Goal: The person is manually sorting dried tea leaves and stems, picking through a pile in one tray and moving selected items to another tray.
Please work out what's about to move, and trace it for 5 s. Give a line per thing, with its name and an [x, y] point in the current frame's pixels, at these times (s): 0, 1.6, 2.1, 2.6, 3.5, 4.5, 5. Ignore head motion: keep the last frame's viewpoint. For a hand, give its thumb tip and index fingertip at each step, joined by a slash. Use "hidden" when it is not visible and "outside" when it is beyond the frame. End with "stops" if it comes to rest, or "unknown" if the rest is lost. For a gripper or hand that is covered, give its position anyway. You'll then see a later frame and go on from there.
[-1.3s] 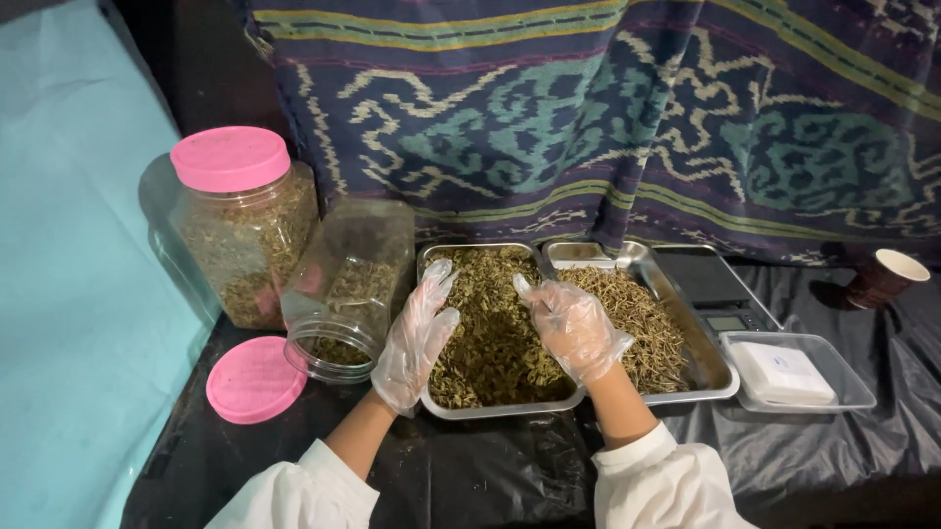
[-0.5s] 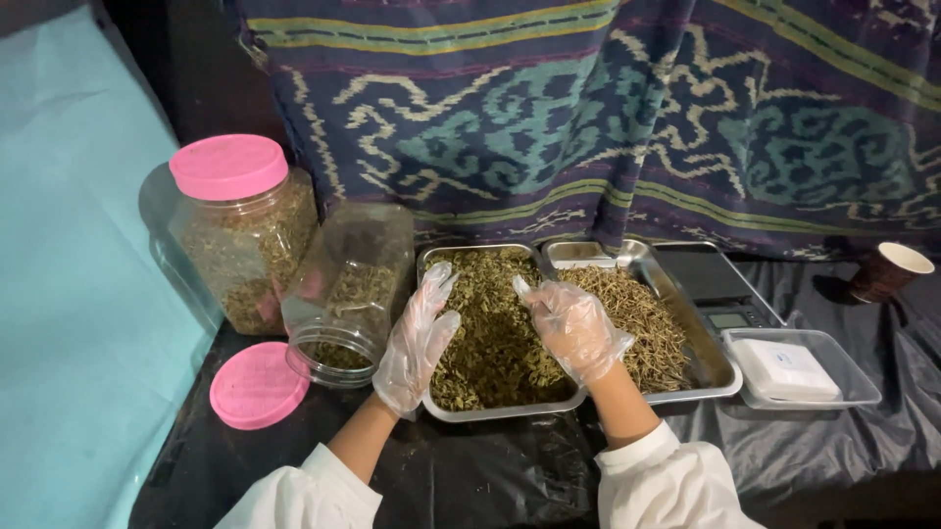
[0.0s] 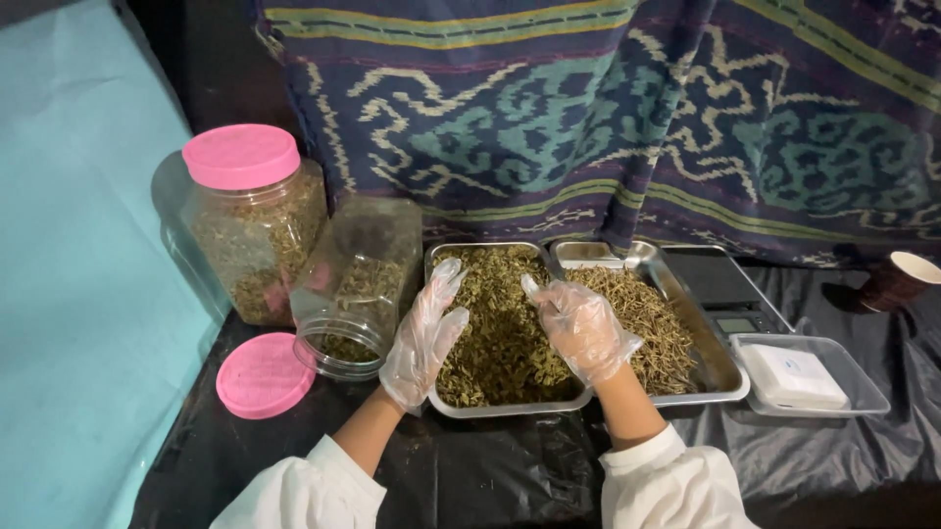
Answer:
pinch of dried tea stems: [540, 300] [601, 278] hidden hidden hidden hidden hidden
left hand: [478, 319]/[446, 266] [465, 319]/[448, 267] [473, 323]/[460, 281] [473, 323]/[456, 272] [472, 328]/[461, 289] [473, 330]/[462, 276] [485, 330]/[466, 280]
right hand: [543, 303]/[530, 300] [617, 290]/[619, 291] [589, 298]/[597, 294] [574, 305]/[555, 300] [511, 319]/[515, 326] [490, 337]/[503, 334] [497, 361]/[497, 327]

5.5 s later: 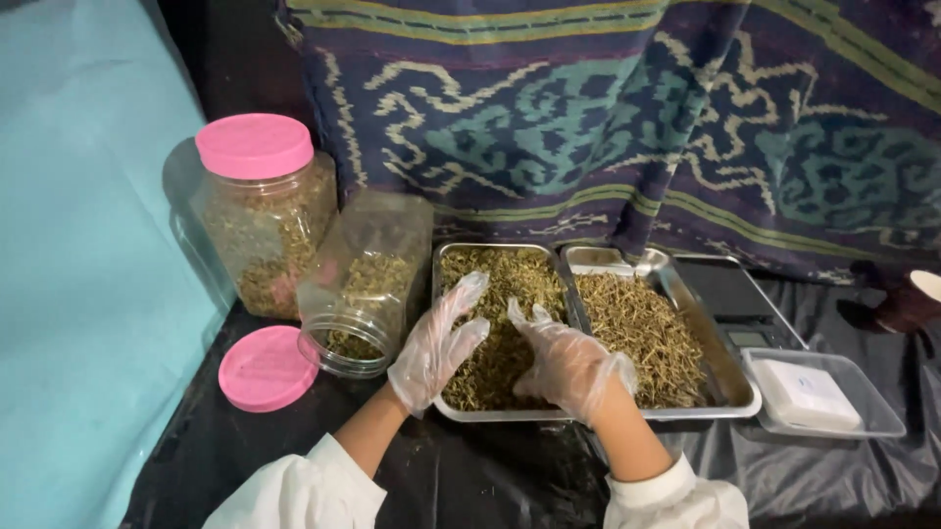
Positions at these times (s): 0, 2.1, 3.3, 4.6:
left hand: [486, 333]/[482, 290] [470, 313]/[465, 266] [472, 315]/[468, 273] [474, 311]/[467, 264]
right hand: [521, 397]/[519, 328] [474, 382]/[474, 378] [509, 333]/[506, 324] [483, 350]/[484, 342]

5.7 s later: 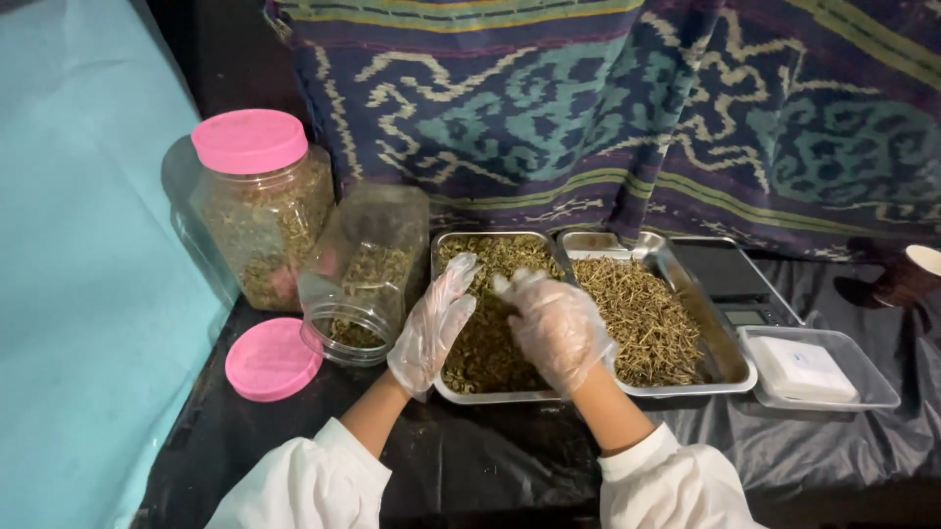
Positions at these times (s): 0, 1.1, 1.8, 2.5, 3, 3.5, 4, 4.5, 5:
left hand: [475, 304]/[462, 258] [480, 307]/[471, 267] [485, 309]/[470, 268] [474, 316]/[476, 278] [478, 309]/[478, 267] [487, 313]/[477, 265] stops
right hand: [496, 321]/[509, 303] [501, 343]/[517, 295] [510, 345]/[511, 309] [505, 357]/[505, 348] [500, 333]/[501, 302] [492, 346]/[493, 285] [496, 342]/[499, 339] [498, 359]/[494, 330] [518, 316]/[518, 304]

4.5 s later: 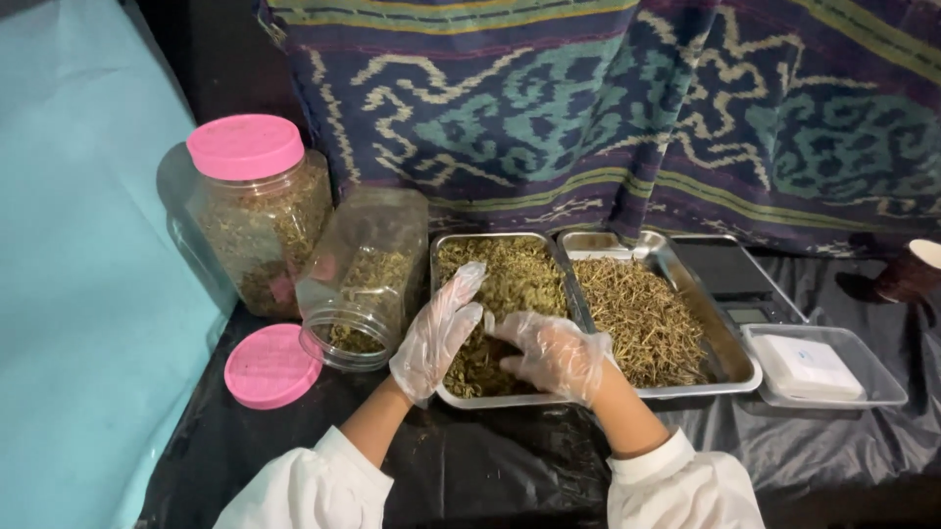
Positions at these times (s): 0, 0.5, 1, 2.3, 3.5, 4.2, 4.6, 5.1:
pinch of dried tea stems: hidden hidden hidden [485, 341] [525, 297] [581, 269] [643, 268] hidden
right hand: [499, 359]/[494, 330] [519, 315]/[519, 303] [498, 349]/[487, 325] [491, 360]/[482, 353] [521, 297]/[521, 288] [583, 278]/[583, 266] [632, 264]/[628, 260] [543, 273]/[544, 268]

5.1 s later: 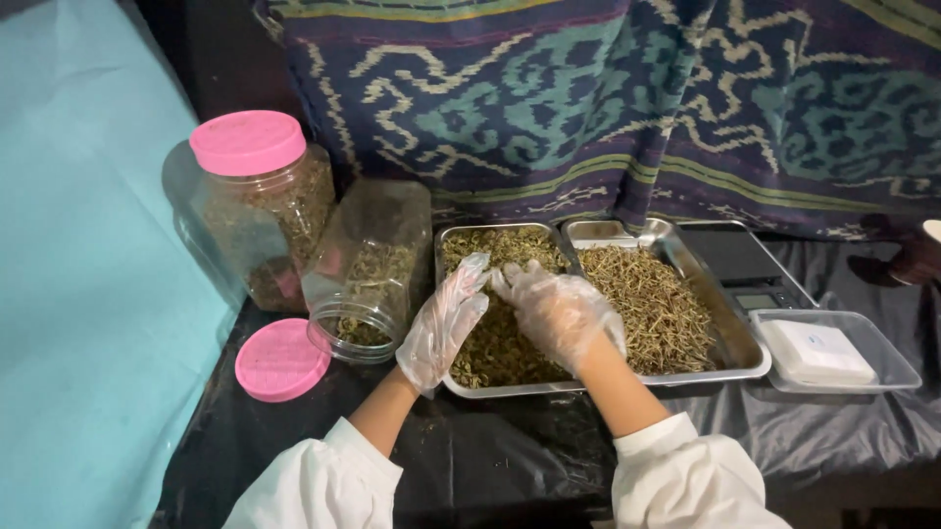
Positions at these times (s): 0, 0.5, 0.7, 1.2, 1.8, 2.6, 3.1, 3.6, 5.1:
right hand: [545, 265]/[545, 260] [542, 286]/[546, 278] [540, 292]/[546, 283] [514, 298]/[523, 288] [528, 273]/[525, 270] [533, 327]/[544, 295] [506, 372]/[489, 299] [504, 318]/[498, 289] [477, 319]/[490, 285]

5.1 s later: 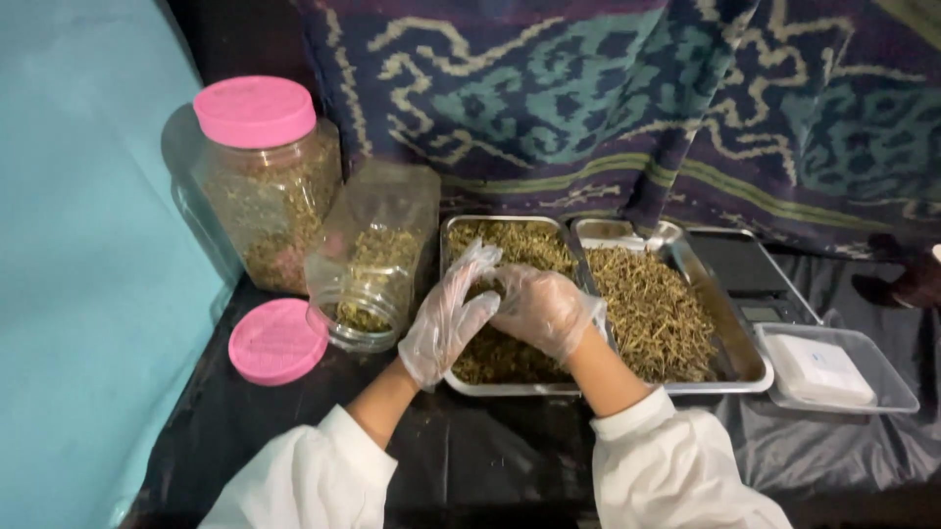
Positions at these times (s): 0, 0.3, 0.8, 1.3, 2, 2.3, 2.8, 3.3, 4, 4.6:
right hand: [482, 316]/[497, 281] [480, 302]/[500, 279] [490, 297]/[494, 259] [476, 312]/[482, 278] [488, 329]/[487, 288] [487, 329]/[487, 292] [489, 325]/[490, 291] [492, 307]/[504, 270] [473, 357]/[481, 291] [504, 294]/[507, 276]

